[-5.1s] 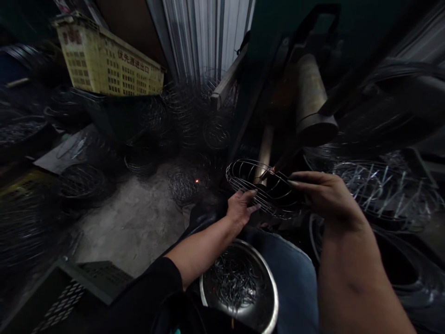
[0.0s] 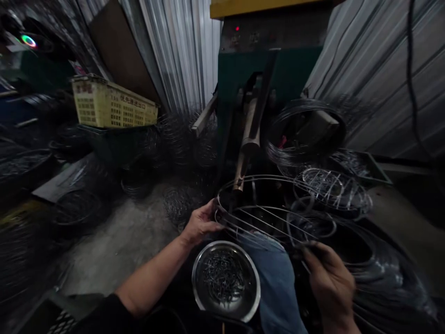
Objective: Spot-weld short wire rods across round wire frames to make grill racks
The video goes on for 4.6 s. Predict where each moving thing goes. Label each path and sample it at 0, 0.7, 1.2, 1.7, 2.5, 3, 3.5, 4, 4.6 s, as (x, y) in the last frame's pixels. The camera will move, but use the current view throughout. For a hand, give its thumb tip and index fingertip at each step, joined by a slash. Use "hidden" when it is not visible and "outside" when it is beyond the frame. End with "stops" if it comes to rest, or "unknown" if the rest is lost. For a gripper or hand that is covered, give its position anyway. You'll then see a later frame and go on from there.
round wire grill rack: (266, 212) (236, 199) (233, 202) (236, 191) (239, 173) stops
left hand: (223, 231)/(220, 198) (210, 196)/(210, 191) (206, 191)/(203, 187) (211, 186)/(207, 181) (220, 183)/(210, 177) (223, 184)/(213, 176) (223, 185)/(212, 177) (220, 184)/(207, 177) (220, 184)/(205, 177)
right hand: (299, 249)/(302, 247) (252, 213)/(254, 220) (247, 216)/(252, 223) (256, 199)/(263, 204) (233, 261)/(228, 258) (212, 268)/(207, 261) (217, 262)/(213, 261) (220, 258)/(216, 256) (255, 245)/(256, 244)

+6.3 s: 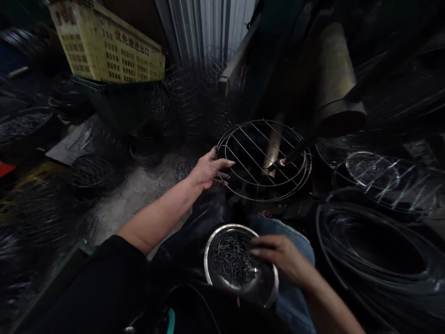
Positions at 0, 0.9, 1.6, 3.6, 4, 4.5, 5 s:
round wire grill rack: (263, 159) (264, 151) (268, 148) (268, 150) (268, 148) (267, 150) (267, 155)
left hand: (234, 165)/(220, 147) (235, 152)/(231, 142) (238, 145)/(229, 133) (239, 139)/(232, 134) (239, 140)/(232, 135) (239, 142)/(230, 141) (242, 150)/(232, 149)
right hand: (252, 248)/(250, 246) (278, 180)/(280, 179) (280, 174)/(281, 174) (267, 260)/(269, 259) (285, 252)/(293, 256) (291, 256)/(293, 251) (278, 178)/(279, 179)

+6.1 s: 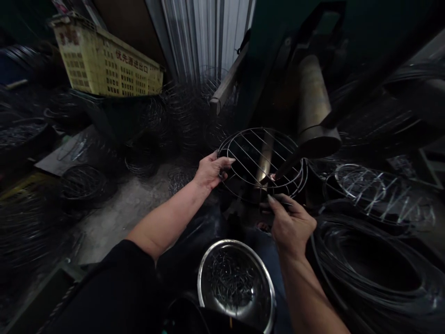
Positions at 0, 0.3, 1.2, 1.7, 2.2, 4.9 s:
round wire grill rack: (263, 164) (265, 160) (265, 163) (263, 168) (258, 167) (271, 160)
right hand: (269, 195)/(273, 195) (271, 190)/(274, 190) (272, 187)/(275, 189) (268, 218)/(277, 216) (264, 193)/(265, 192) (244, 259)/(246, 255)

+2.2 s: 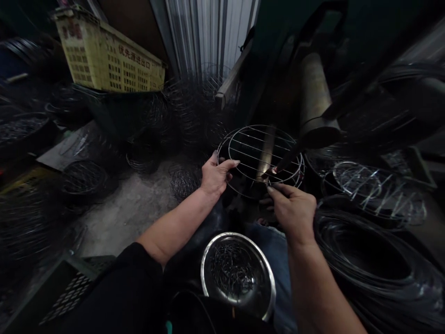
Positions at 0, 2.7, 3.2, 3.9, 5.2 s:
round wire grill rack: (261, 161) (273, 154) (264, 159) (263, 154) (266, 157)
left hand: (241, 161)/(226, 159) (244, 144)/(234, 144) (237, 151)/(226, 149) (242, 151)/(232, 148) (243, 150)/(231, 150)
right hand: (266, 185)/(266, 185) (245, 248)/(247, 245) (264, 180)/(268, 180) (270, 179)/(272, 179) (269, 183)/(272, 182)

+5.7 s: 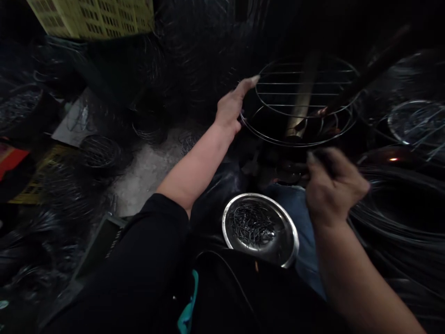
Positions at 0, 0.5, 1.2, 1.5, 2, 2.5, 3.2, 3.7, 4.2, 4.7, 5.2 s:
round wire grill rack: (300, 100) (293, 103) (293, 102) (301, 100) (306, 102) (303, 92) (308, 86) (305, 91) (303, 96) (295, 94) (303, 91)
short wire rod: hidden hidden (292, 217) (313, 217) (309, 190) (299, 130) (302, 129) (308, 126) hidden hidden hidden
left hand: (252, 68)/(250, 87) (254, 94)/(239, 93) (255, 98)/(239, 101) (261, 99)/(245, 104) (268, 103)/(251, 104) (272, 98)/(252, 98) (272, 92)/(254, 91) (270, 91)/(255, 91) (269, 81)/(253, 86) (263, 94)/(246, 96) (271, 92)/(252, 92)
right hand: (299, 160)/(297, 155) (252, 214)/(248, 217) (291, 214)/(290, 208) (313, 216)/(315, 212) (319, 192)/(317, 187) (304, 133)/(303, 133) (307, 132)/(312, 132) (311, 126)/(313, 126) (310, 135)/(308, 130) (298, 125)/(296, 126) (304, 131)/(308, 133)

